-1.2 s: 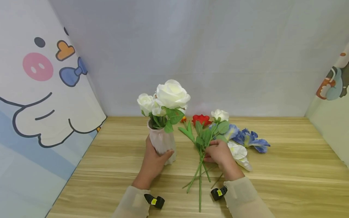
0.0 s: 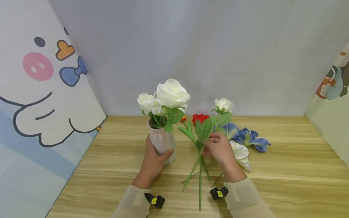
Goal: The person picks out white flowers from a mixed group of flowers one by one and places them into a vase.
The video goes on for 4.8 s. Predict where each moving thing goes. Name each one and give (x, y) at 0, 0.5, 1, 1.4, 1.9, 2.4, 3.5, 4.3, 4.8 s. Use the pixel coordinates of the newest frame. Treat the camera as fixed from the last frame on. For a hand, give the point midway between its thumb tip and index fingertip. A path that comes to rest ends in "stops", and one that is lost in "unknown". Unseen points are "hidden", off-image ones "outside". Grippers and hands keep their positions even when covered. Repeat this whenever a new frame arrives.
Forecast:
white rose with leafy stem: (224, 106) (230, 96) (246, 93) (266, 88) (281, 88) (291, 79) (256, 67) (203, 72) (190, 81)
right hand: (203, 136) (200, 131) (203, 127) (203, 117) (204, 111) (207, 102) (186, 105) (168, 113) (165, 118)

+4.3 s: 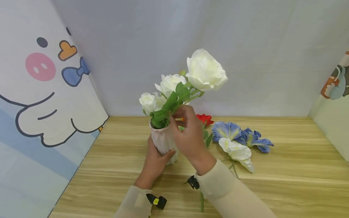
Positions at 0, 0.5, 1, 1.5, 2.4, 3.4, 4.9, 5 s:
white rose with leafy stem: (205, 71) (191, 81) (185, 89) (178, 97) stops
right hand: (170, 113) (167, 118) (171, 113) (166, 118) (179, 130) (213, 150) (215, 154) (215, 154)

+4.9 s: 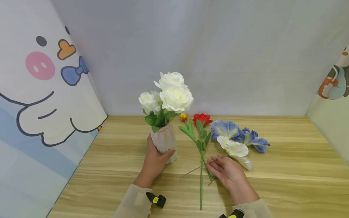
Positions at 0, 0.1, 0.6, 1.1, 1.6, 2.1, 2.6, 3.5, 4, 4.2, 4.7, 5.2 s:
white iris with thin stem: (234, 149) (235, 149) (234, 145) (237, 137) (235, 134) (237, 133) (251, 129) (238, 115) (234, 108) (237, 105) (236, 104) (229, 104)
right hand: (214, 153) (214, 153) (212, 150) (213, 146) (209, 145) (211, 142) (218, 137) (204, 120) (198, 114) (197, 113) (194, 111) (190, 110)

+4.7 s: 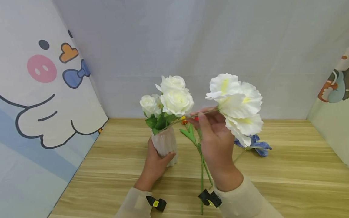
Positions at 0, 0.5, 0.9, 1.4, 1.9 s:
white iris with thin stem: (238, 106) (230, 106) (212, 109) (186, 115) (176, 123)
right hand: (195, 113) (191, 113) (180, 114) (167, 125) (163, 126)

